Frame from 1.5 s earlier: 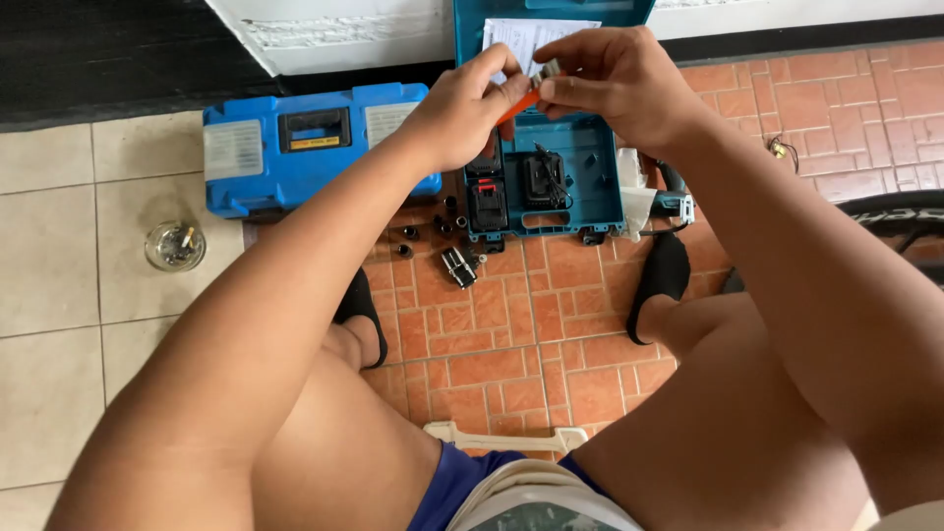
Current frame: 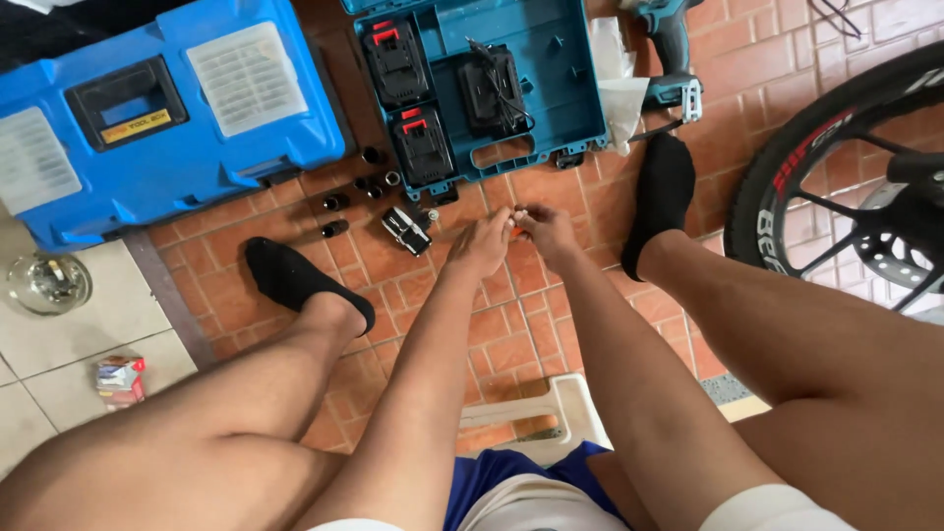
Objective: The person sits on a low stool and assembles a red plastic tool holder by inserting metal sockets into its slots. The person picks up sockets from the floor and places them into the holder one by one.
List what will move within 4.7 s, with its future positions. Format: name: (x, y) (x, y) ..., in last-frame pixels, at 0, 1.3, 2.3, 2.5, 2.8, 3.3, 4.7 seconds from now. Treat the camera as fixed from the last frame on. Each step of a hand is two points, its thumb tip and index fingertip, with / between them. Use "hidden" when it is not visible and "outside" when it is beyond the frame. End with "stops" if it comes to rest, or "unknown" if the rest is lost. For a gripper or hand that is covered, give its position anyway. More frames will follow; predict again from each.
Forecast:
red plastic socket holder: (519, 232) (512, 239) (506, 233) (496, 237) (487, 235) (467, 241) (472, 256)
left hand: (509, 223)/(509, 226) (506, 217)/(504, 214) (500, 253)/(493, 238) (499, 251)/(489, 228) (501, 247)/(488, 230) (468, 216)/(468, 220) (479, 207)/(479, 230)
right hand: (516, 214)/(517, 207) (521, 229)/(526, 216) (537, 209)/(539, 203) (537, 212)/(547, 210) (528, 210)/(541, 210) (479, 241)/(484, 259) (540, 235)/(547, 240)

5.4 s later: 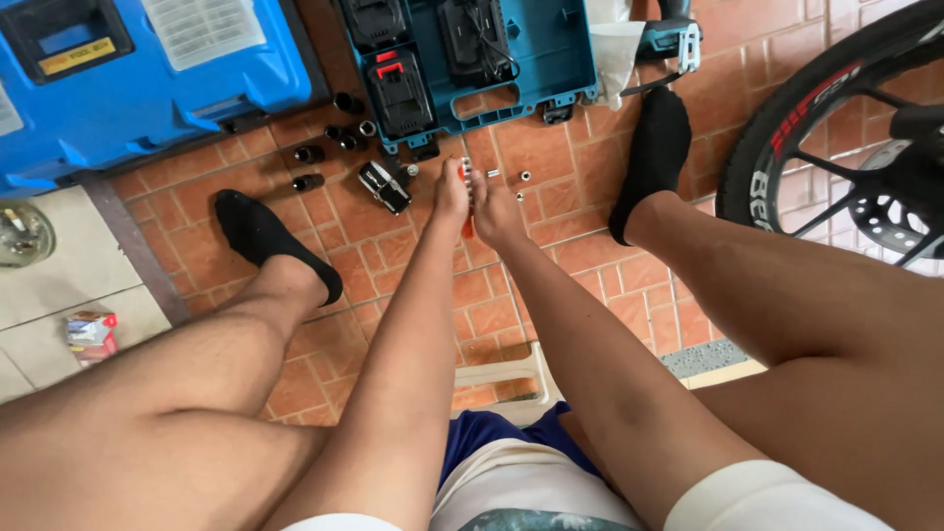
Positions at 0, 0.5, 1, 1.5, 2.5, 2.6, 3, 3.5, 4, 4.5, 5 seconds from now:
red plastic socket holder: (468, 205) (483, 222) (487, 236) (488, 236) (485, 229) (483, 231) (486, 232) (479, 227) (462, 221) (473, 222) (488, 232)
left hand: (462, 154)/(475, 172) (480, 165)/(479, 185) (469, 175)/(477, 190) (465, 179)/(474, 191) (459, 176)/(470, 190) (455, 174)/(463, 187) (458, 182)/(469, 192) (451, 182)/(469, 196) (438, 169)/(447, 184) (460, 168)/(465, 172) (475, 165)/(485, 171)
right hand: (469, 170)/(467, 202) (481, 177)/(475, 215) (474, 183)/(478, 215) (480, 189)/(479, 232) (477, 187)/(477, 220) (478, 188)/(479, 220) (478, 191)/(480, 228) (473, 195)/(474, 228) (492, 196)/(498, 201) (477, 156)/(481, 182) (482, 163)/(482, 178)

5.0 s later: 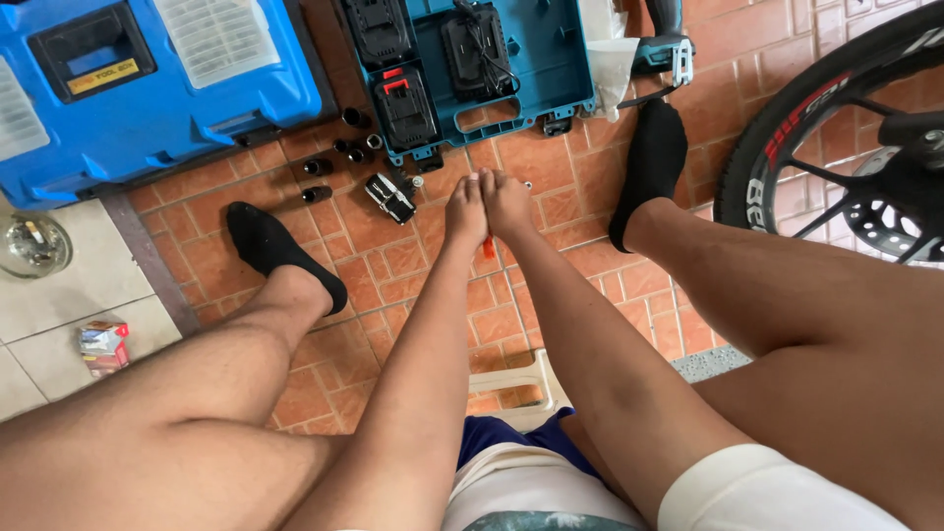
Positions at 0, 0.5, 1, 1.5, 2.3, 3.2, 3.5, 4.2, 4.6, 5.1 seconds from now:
red plastic socket holder: (487, 237) (471, 238) (472, 228) (469, 219) (472, 203) (477, 184) (480, 191) (477, 210) (465, 220) (477, 210)
left hand: (473, 172)/(483, 178) (452, 188)/(462, 206) (452, 179)/(461, 195) (450, 169)/(463, 180) (452, 156)/(460, 167) (474, 161)/(473, 155) (478, 151)/(478, 151) (458, 151)/(462, 154) (462, 180)/(468, 182) (468, 182)/(475, 179)
right hand: (481, 170)/(481, 185) (464, 200)/(467, 231) (484, 195)/(495, 205) (464, 175)/(472, 195) (479, 174)/(481, 185) (488, 156)/(486, 164) (482, 156)/(486, 167) (514, 150)/(503, 166) (516, 184)/(514, 175) (506, 186)/(502, 183)

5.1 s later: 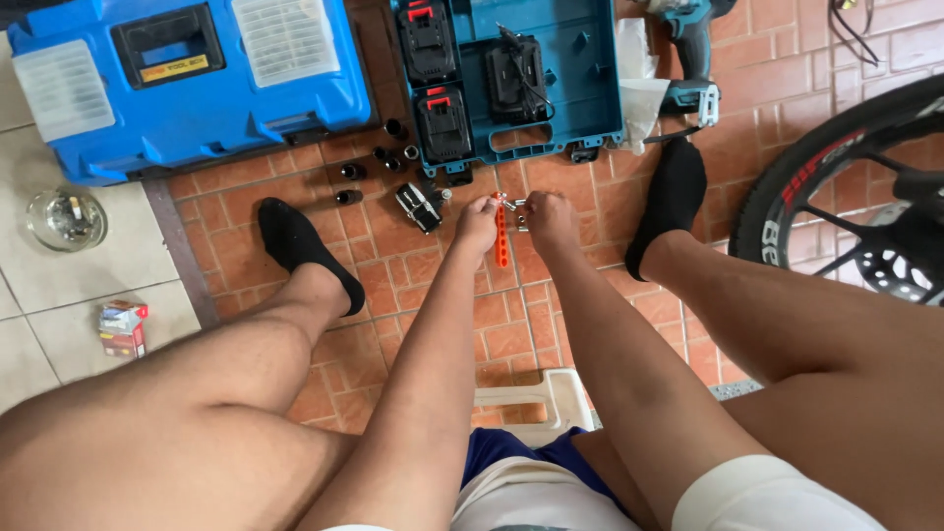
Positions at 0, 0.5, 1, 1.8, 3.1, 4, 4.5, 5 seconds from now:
red plastic socket holder: (501, 230) (515, 228) (517, 224) (526, 228) (502, 229) stops
left hand: (496, 202)/(502, 200) (508, 191)/(514, 190) (521, 172)/(533, 188) (521, 189)/(528, 219) (495, 180)/(502, 196) (518, 198)/(514, 219) (518, 189)/(502, 197) (504, 195)/(491, 189)
right hand: (529, 210)/(526, 207) (517, 175)/(517, 202) (515, 175)/(514, 199) (529, 184)/(524, 203) (528, 193)/(536, 194) (523, 200)/(522, 224) (540, 194)/(550, 196) (531, 202)/(535, 194)

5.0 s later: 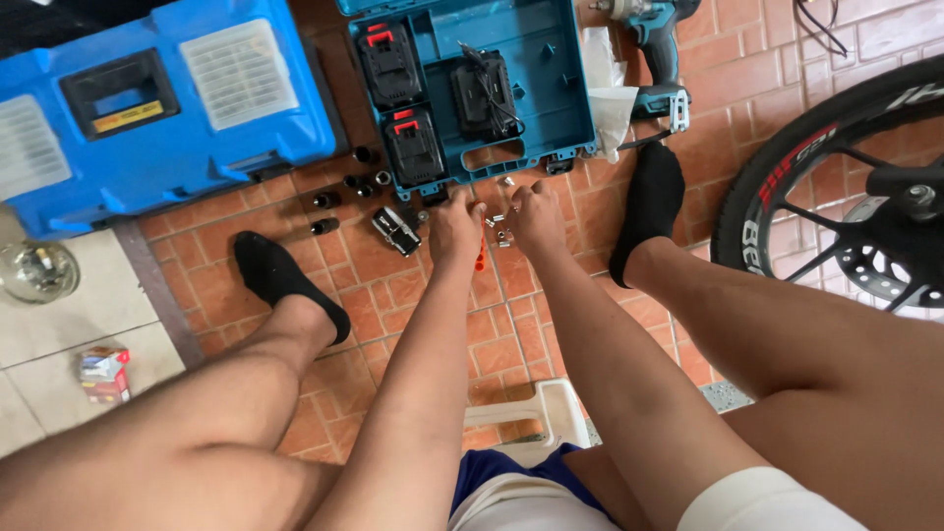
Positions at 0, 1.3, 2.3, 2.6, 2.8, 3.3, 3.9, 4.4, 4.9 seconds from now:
left hand: (483, 208)/(470, 204) (380, 89)/(351, 36) outside (356, 50)/(361, 49) (343, 58)/(361, 59) (401, 77)/(415, 71) (526, 121)/(513, 82) (506, 176)/(484, 148) (450, 177)/(430, 137)
right hand: (513, 212)/(516, 204) (447, 51)/outside outside outside outside outside (750, 99)/outside (747, 139)/(787, 34) (733, 119)/(766, 16)

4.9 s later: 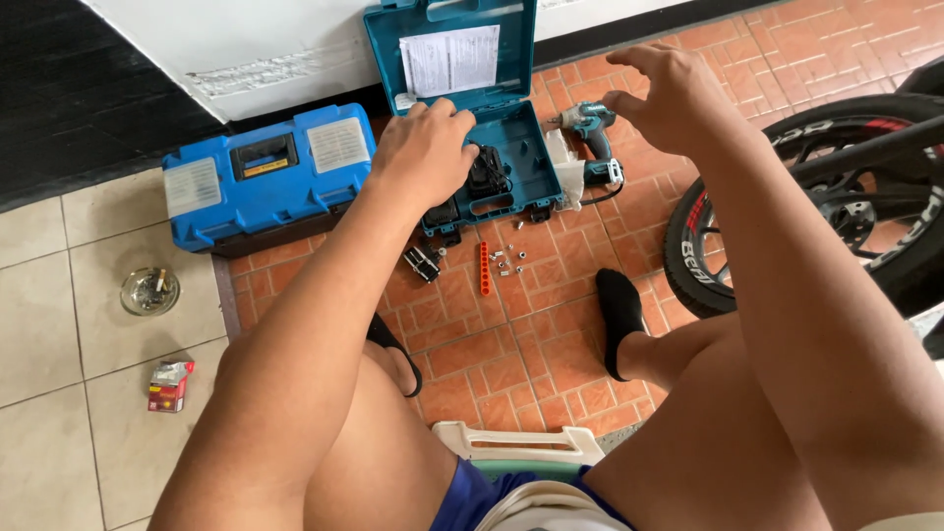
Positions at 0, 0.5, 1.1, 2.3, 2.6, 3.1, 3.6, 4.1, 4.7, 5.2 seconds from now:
red plastic socket holder: (484, 267) (484, 267) (484, 267) (492, 258) (489, 258) (486, 251) (480, 245) (483, 187) (485, 179) (472, 181)
large silver socket: (519, 224) (519, 224) (519, 224) (519, 224) (519, 224) (519, 224) (523, 226) (498, 188) (507, 192) (485, 197)
silver socket: (522, 254) (522, 254) (522, 254) (531, 265) (535, 271) (533, 267) (530, 261) stops
left hand: (476, 146)/(464, 131) (473, 139)/(462, 130) (470, 139)/(475, 146) (493, 276)/(482, 274) (496, 281)/(485, 271) (491, 273)/(484, 266) (490, 269)/(481, 264) (478, 205)/(483, 208) (484, 198)/(487, 198) (478, 200)/(479, 199)
right hand: (609, 95)/(613, 57) (599, 100)/(603, 60) (552, 115)/(556, 92) (529, 269)/(524, 267) (534, 274)/(530, 269) (516, 258)/(506, 258) (506, 260)/(504, 259) (499, 198)/(493, 189) (503, 203)/(502, 189) (486, 209)/(489, 196)

